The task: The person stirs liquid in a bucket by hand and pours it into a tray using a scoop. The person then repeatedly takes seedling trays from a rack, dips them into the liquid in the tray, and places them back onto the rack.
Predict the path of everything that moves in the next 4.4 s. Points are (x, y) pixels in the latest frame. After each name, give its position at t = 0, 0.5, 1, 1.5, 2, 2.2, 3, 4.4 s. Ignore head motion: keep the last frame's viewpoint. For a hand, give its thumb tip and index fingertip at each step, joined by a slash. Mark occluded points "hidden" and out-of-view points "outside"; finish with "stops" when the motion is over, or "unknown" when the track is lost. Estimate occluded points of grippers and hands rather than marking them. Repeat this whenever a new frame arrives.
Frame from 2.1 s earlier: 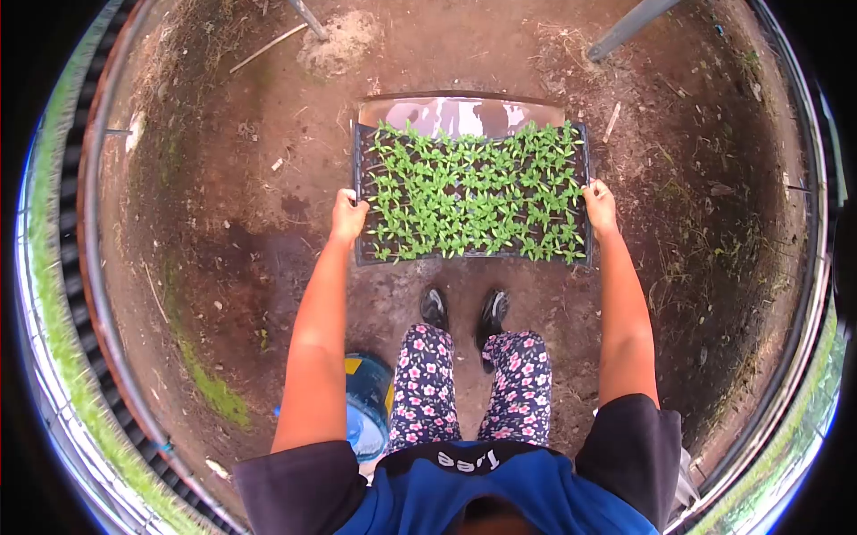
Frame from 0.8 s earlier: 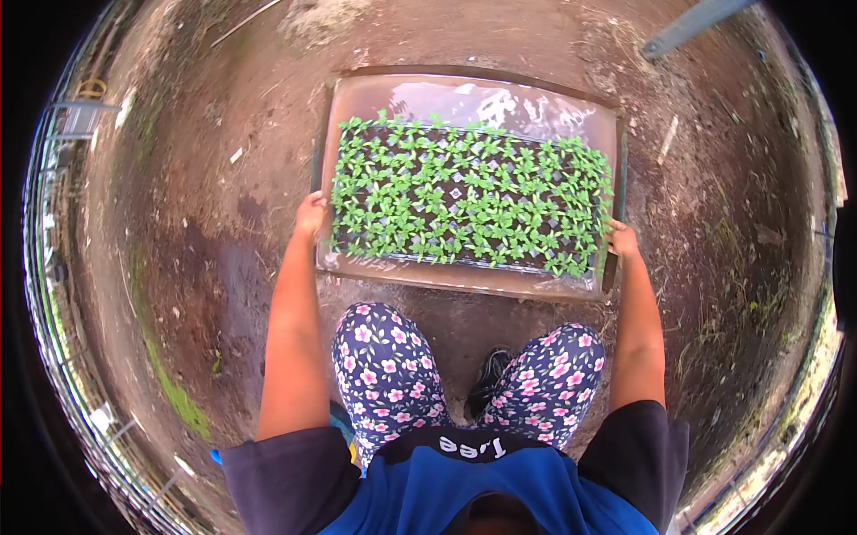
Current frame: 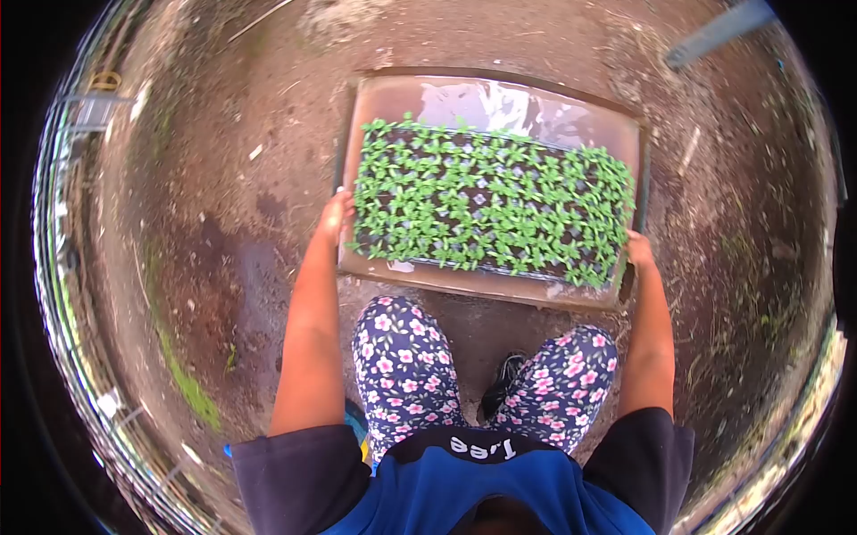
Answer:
black plastic seedling tray: (491, 203) (491, 201) (501, 197) (469, 333) outside hidden outside outside
left hand: (343, 189)/(352, 195) (349, 190)/(352, 191) (378, 187)/(373, 181) unknown
right hand: (627, 239)/(620, 228) (628, 239)/(622, 230) (618, 204)/(618, 207) unknown

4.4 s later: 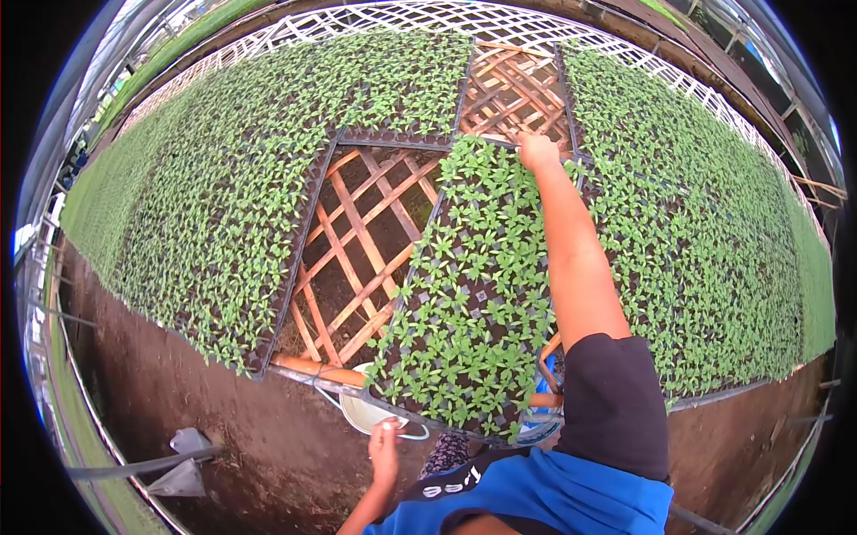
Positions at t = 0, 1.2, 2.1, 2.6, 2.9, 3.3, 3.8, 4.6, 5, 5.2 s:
black plastic seedling tray: (475, 288) (485, 289) (522, 103) (520, 104) (520, 94) stops
black plastic seedling tray: (408, 87) (408, 87) (408, 87) (408, 87) (408, 87) (408, 87) (413, 92) (390, 49) (404, 16) (406, 2)
left hand: (387, 425)/(396, 424) (426, 272)/(418, 276) (485, 71)/(474, 75) (483, 68)/(477, 71) (474, 70)/(469, 69) (423, 119)/(424, 118) (396, 138)/(396, 145) outside/(366, 3) outside outside
right hand: (522, 149)/(521, 141) (543, 303)/(550, 316) (565, 85)/(574, 93) (560, 84)/(566, 87) (568, 83)/(570, 79) (529, 150)/(524, 153) (540, 154)/(533, 162) (627, 271)/(619, 269) (667, 355)/(661, 350) (669, 401)/(664, 394)

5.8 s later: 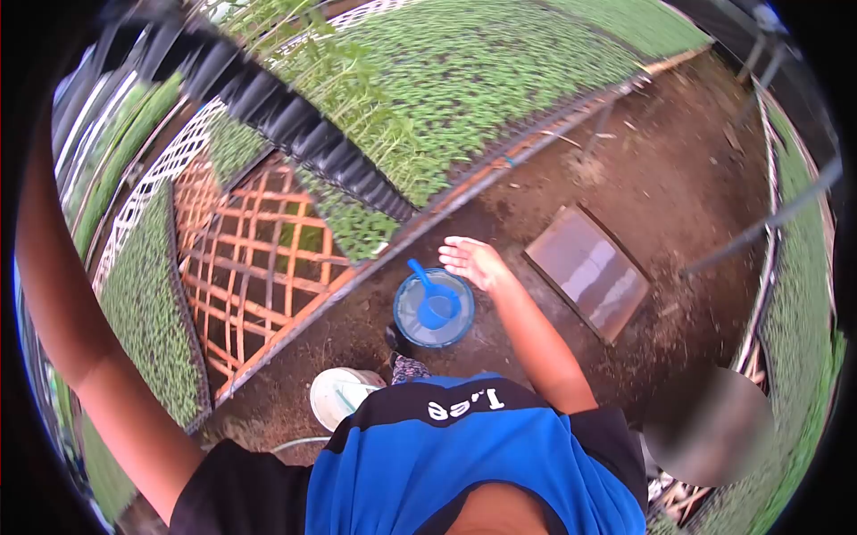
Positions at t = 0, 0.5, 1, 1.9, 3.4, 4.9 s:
black plastic seedling tray: (281, 107) (588, 189) (607, 245) (596, 265) (596, 265) (636, 202)
right hand: (460, 237)/(447, 240) (653, 296)/(645, 292) (625, 309)/(626, 312) (629, 312)/(629, 314) (628, 316)/(627, 317) (677, 239)/(678, 241)

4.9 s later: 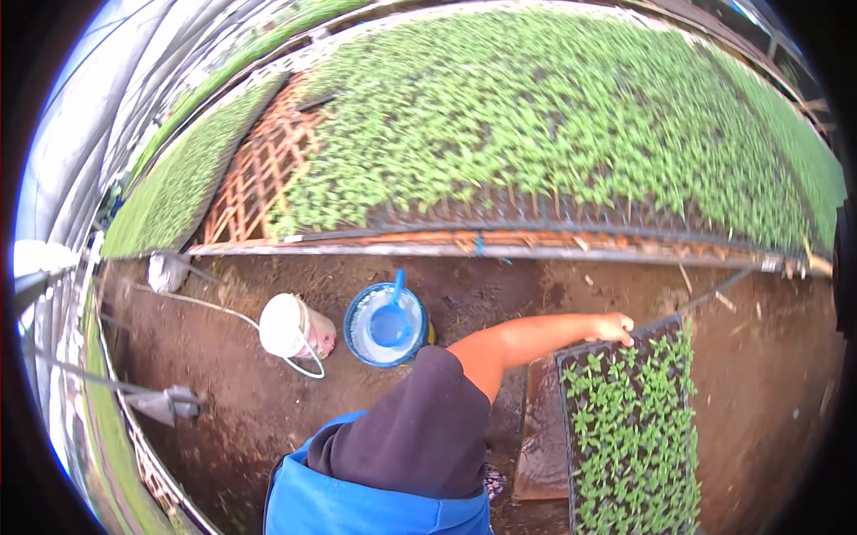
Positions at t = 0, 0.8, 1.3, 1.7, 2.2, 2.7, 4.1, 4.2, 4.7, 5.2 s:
black plastic seedling tray: (632, 435) (484, 403) (266, 382) (235, 389) (206, 333) (190, 238) (239, 198) stops
left hand: (629, 348)/(620, 338) (345, 387)/(332, 387) (194, 411)/(192, 418) (173, 421)/(174, 429) (141, 362)/(141, 365) (129, 278)/(127, 283) (180, 262)/(188, 264) (174, 265)/(183, 267) (160, 254)/(166, 253) (170, 199)/(182, 206)
right hand: (636, 512)/(634, 514) (548, 465)/(557, 473) (236, 359)/(241, 359) (187, 343)/(192, 340) (165, 273)/(172, 268) (168, 176)/(173, 170) (242, 116)/(245, 109) (240, 122)/(243, 116) (220, 213)/(225, 207) (222, 210)/(227, 203)

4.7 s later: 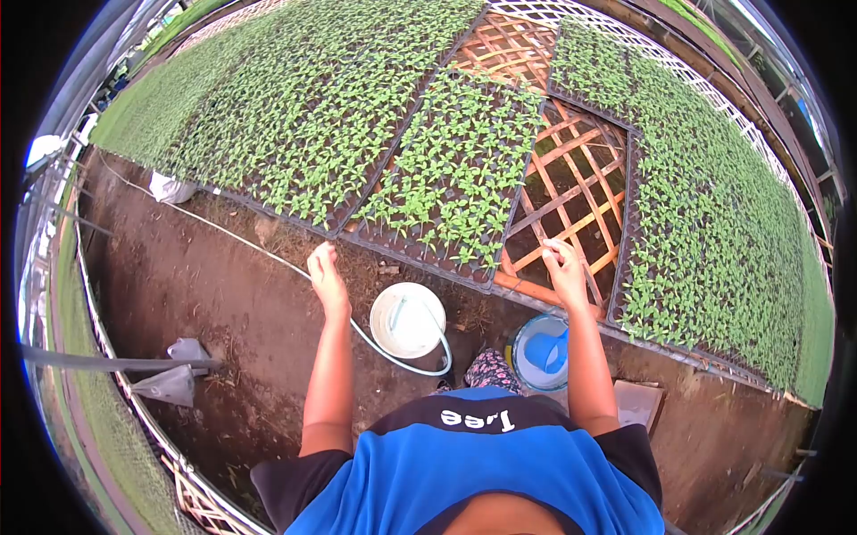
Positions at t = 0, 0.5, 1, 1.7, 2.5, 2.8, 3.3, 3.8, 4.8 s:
black plastic seedling tray: (453, 167) (453, 167) (454, 166) (458, 167) (489, 71) (503, 43) (511, 55) (507, 42) (507, 42)
left hand: (322, 250)/(329, 244) (374, 142)/(376, 158) (397, 131)/(389, 154) (409, 140)/(402, 145) (457, 36)/(449, 39) (479, 7)/(472, 8) (486, 15)/(479, 16) (485, 10)/(483, 8) (278, 243)/(282, 245)
right hand: (546, 252)/(548, 243) (589, 274)/(589, 261) (570, 242)/(566, 233) (515, 175)/(519, 180) (532, 66)/(542, 71) (542, 34)/(547, 37) (548, 40)/(551, 44) (539, 63)/(536, 64) (573, 151)/(560, 151)

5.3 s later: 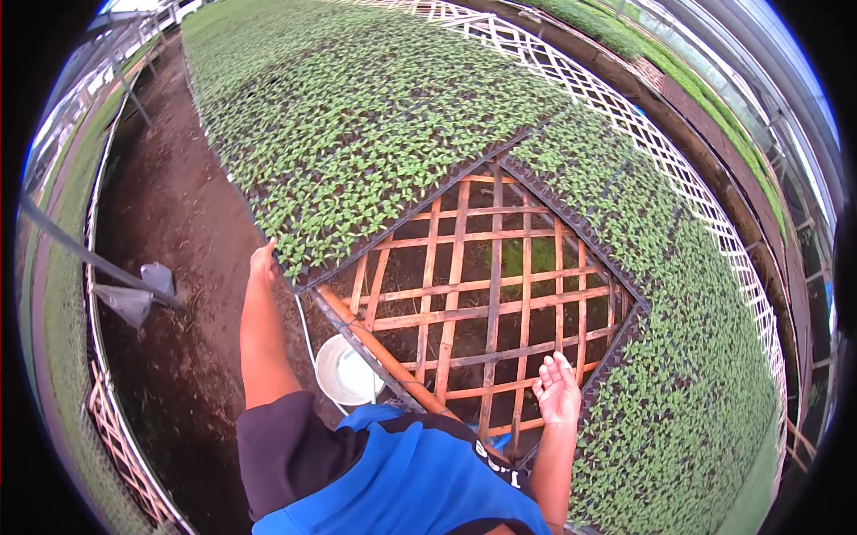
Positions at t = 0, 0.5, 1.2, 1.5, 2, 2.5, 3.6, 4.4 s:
black plastic seedling tray: (359, 201) (377, 169) (421, 70) (465, 78) outside outside outside outside
left hand: (272, 238)/(274, 245) (286, 164)/(285, 166) outside outside unknown
right hand: (568, 364)/(559, 355) (602, 384)/(596, 378) (622, 479)/(620, 470) outside/(587, 528) outside outside outside outside

